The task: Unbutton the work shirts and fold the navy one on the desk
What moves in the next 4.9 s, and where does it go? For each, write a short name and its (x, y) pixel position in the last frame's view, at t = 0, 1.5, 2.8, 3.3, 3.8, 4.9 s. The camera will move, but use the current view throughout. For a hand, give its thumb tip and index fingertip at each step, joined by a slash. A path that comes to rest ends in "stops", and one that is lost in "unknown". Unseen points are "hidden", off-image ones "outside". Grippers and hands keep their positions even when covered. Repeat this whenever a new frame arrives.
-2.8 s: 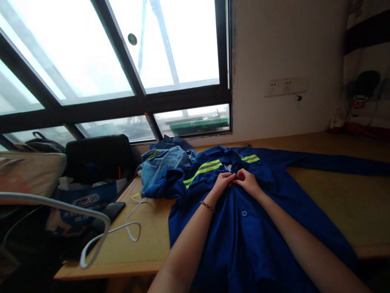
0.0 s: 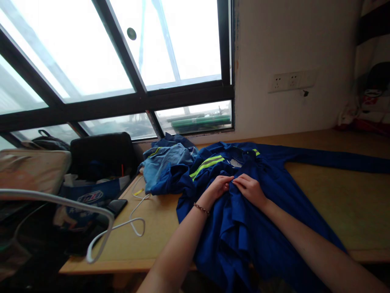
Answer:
right hand: (236, 183)/(233, 183) (263, 159)/(263, 165) (253, 166)/(254, 164) (237, 183)/(235, 183) (239, 182)/(240, 185) (245, 176)/(243, 176)

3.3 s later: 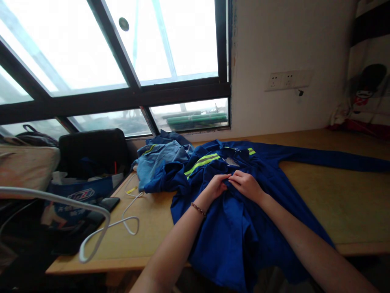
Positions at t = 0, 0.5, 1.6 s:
right hand: (232, 181)/(229, 181) (233, 180)/(235, 183) (239, 174)/(238, 174)

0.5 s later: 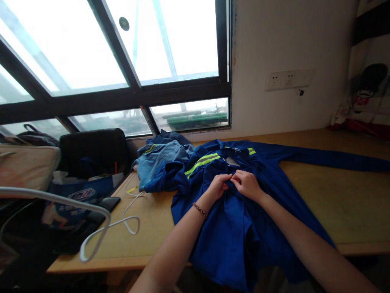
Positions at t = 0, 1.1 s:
right hand: (233, 179)/(235, 183) (240, 174)/(238, 173)

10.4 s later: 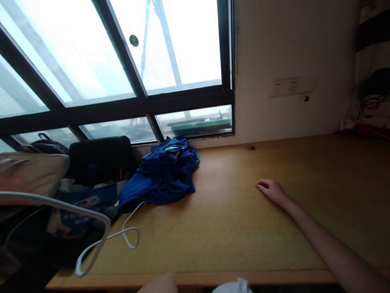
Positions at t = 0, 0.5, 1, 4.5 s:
navy work shirt with reflective stripes: (165, 173) (165, 173) (165, 173) (257, 204)

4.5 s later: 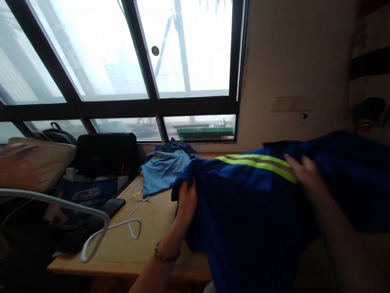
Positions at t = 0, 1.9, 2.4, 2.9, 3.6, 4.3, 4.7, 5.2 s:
navy work shirt with reflective stripes: (253, 208) (240, 211) (239, 215) (233, 211) (231, 215) stops
left hand: (193, 178)/(194, 174) (223, 198)/(220, 185) (230, 210)/(232, 198) (226, 202)/(222, 186) (227, 223)/(223, 203) (226, 178)/(224, 177) (223, 175)/(219, 175) (225, 180)/(225, 178)

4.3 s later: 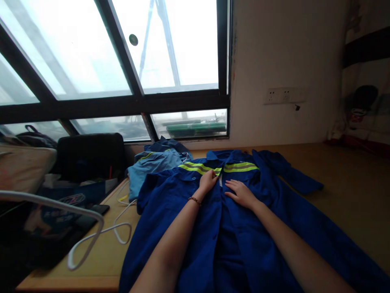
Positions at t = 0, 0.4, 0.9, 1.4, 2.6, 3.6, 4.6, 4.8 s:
left hand: (217, 178)/(215, 177) (213, 175)/(210, 175) (216, 180)/(215, 178) (216, 174)/(213, 175) (217, 174)/(216, 174) (218, 175)/(216, 176) (216, 174)/(214, 169) (216, 171)/(214, 165)
right hand: (226, 194)/(224, 185) (218, 180)/(225, 181) (220, 178)/(223, 176) (221, 173)/(222, 176) (222, 174)/(218, 173) (219, 177)/(219, 178) (219, 178)/(219, 180) (220, 187)/(220, 187)

